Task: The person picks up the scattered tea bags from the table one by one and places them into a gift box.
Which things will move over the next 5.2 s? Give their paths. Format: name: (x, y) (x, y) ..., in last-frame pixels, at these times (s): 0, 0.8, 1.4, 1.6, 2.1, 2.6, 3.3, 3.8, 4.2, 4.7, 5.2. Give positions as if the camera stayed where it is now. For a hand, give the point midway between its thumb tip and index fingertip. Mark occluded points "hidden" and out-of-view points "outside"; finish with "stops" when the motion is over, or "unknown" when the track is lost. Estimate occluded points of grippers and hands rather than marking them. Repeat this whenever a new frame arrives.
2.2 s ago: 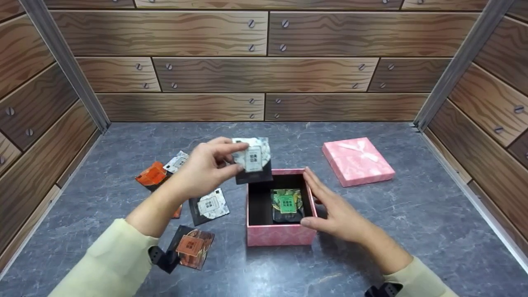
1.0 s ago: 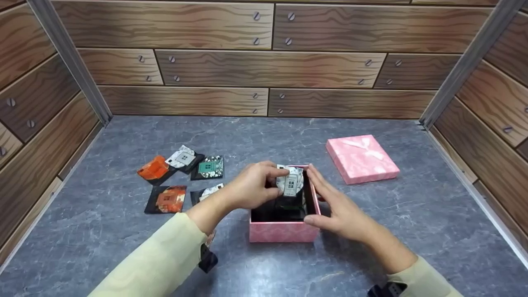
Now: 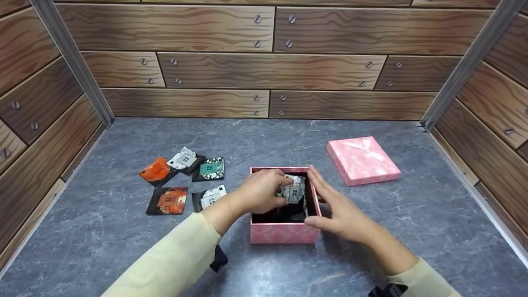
left hand: (298, 197) (292, 208) (296, 197) (293, 190) (246, 167) (196, 162) (173, 184) (178, 197) stops

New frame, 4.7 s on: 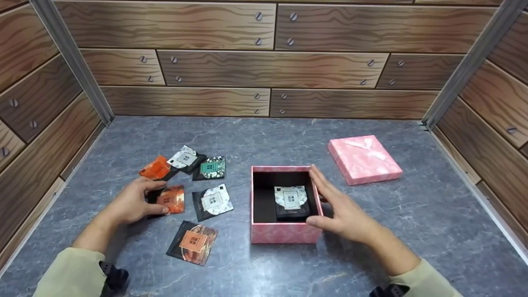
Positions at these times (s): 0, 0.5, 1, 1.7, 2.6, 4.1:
orange and black tea bag: (167, 200) (165, 201) (163, 198) (172, 180) (216, 167) (287, 191)
left hand: (181, 198) (180, 199) (176, 189) (183, 174) (223, 165) (294, 198)

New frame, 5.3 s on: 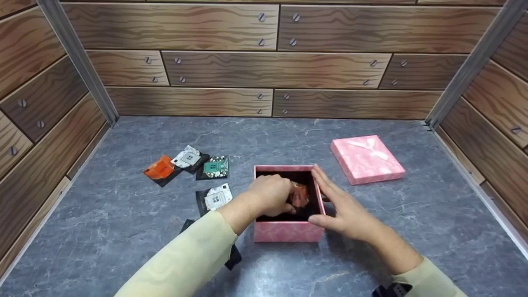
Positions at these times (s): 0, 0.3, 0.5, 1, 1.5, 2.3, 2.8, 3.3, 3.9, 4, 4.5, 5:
reddish-brown and black tea bag: (186, 225) (186, 225) (186, 225) (186, 225) (186, 225) (197, 241) (196, 241) (196, 242) (194, 244) (194, 245) (192, 222) (196, 197)
left hand: (299, 210) (296, 209) (296, 208) (297, 192) (234, 189) (210, 226) (211, 231) (211, 232) (206, 234) (205, 234) (203, 212) (203, 192)

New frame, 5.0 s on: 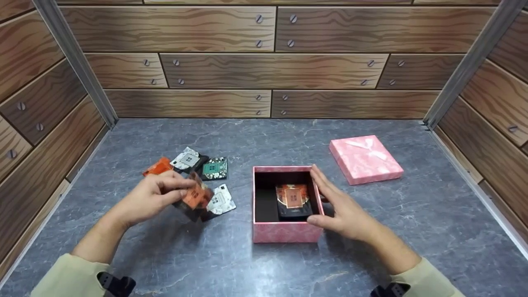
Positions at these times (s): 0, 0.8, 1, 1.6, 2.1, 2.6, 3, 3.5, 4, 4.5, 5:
reddish-brown and black tea bag: (195, 198) (234, 170) (243, 169) (266, 179) (282, 187) (290, 193) (295, 194) (296, 197) stops
left hand: (202, 193) (236, 171) (247, 170) (270, 178) (287, 186) (301, 195) (304, 199) (299, 205) (293, 205) (292, 201) (262, 166)

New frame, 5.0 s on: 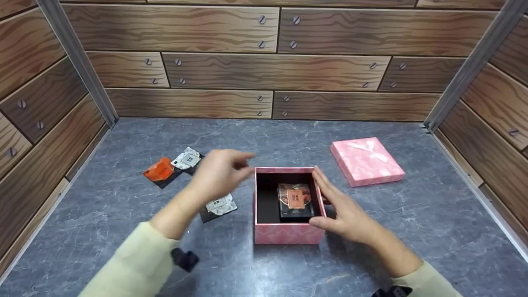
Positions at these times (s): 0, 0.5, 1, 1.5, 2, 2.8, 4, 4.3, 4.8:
white and black tea bag: (219, 207) (219, 207) (219, 204) (221, 203) (222, 200) (221, 201) (217, 197) (221, 188) (238, 166)
left hand: (264, 168) (223, 179) (224, 195) (226, 199) (227, 200) (225, 197) (221, 196) (220, 192) (232, 175)

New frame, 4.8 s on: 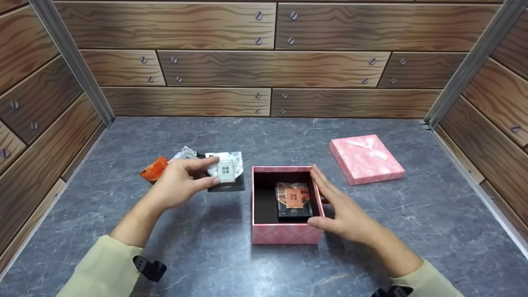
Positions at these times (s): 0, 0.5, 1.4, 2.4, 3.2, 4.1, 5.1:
white and black tea bag: (225, 171) (265, 177) (294, 193) (295, 196) stops
left hand: (229, 175) (267, 179) (299, 196) (294, 206) (294, 208) (275, 169) (168, 158)

